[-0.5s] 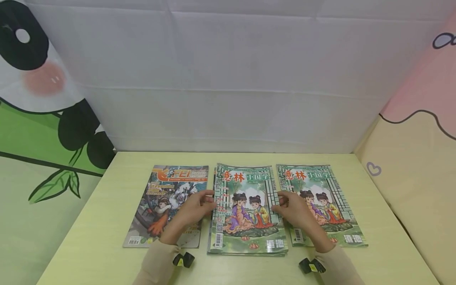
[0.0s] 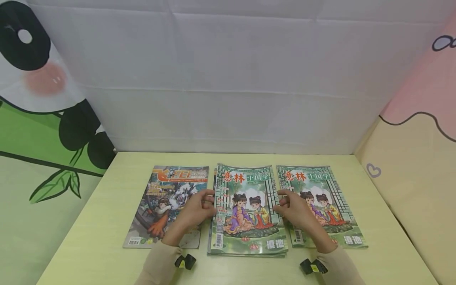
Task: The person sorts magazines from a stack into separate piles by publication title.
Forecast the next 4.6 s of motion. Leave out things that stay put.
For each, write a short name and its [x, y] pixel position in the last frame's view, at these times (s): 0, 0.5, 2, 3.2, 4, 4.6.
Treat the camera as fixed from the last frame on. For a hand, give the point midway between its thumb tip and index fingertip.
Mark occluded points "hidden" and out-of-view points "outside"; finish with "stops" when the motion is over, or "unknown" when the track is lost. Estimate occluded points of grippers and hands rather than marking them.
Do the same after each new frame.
green magazine with two girls on the cover: [247, 208] [247, 208] [283, 198] [321, 198] [320, 203] [320, 204]
left hand: [210, 201] [210, 202] [244, 192] [280, 189] [283, 194] [285, 196]
right hand: [268, 200] [269, 198] [303, 187] [339, 191] [340, 193] [342, 198]

